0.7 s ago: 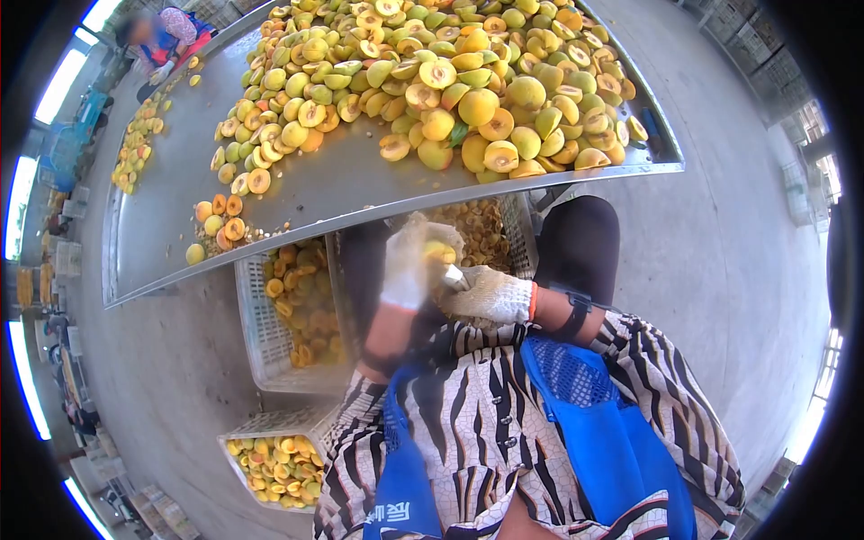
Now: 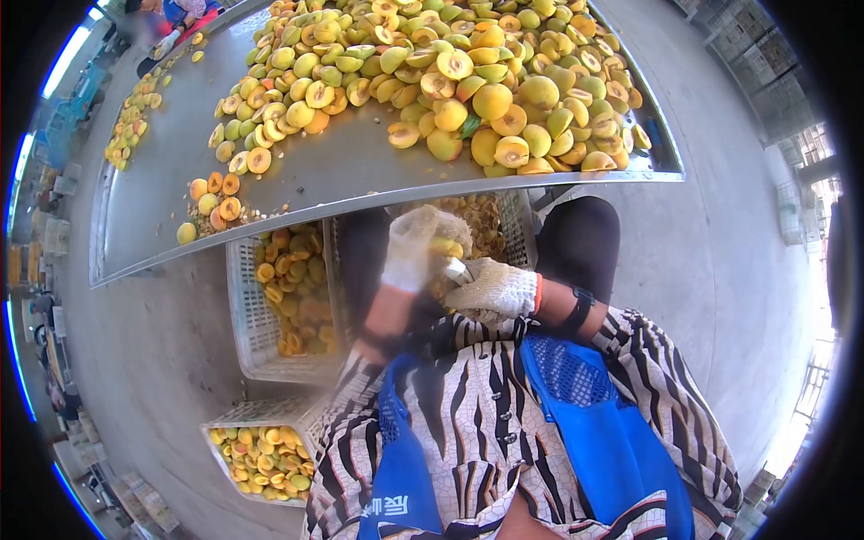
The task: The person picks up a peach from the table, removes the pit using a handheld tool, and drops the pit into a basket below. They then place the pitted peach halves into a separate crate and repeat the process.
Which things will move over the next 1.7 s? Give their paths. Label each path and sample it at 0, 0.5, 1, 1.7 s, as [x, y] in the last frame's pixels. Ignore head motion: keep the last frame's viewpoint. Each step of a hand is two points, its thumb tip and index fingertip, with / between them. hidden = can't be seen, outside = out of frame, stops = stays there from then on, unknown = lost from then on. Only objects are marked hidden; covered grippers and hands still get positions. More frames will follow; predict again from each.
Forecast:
yellow peach half: [447, 248] [451, 240] [330, 229] hidden
metal pitting tool: [456, 271] [463, 267] [473, 245] [485, 237]
left hand: [433, 210]/[454, 225] [424, 196]/[450, 207] [293, 209]/[314, 205] [412, 142]/[394, 133]
right hand: [460, 307]/[456, 310] [466, 287]/[467, 275] [485, 257]/[487, 243] [481, 249]/[489, 241]

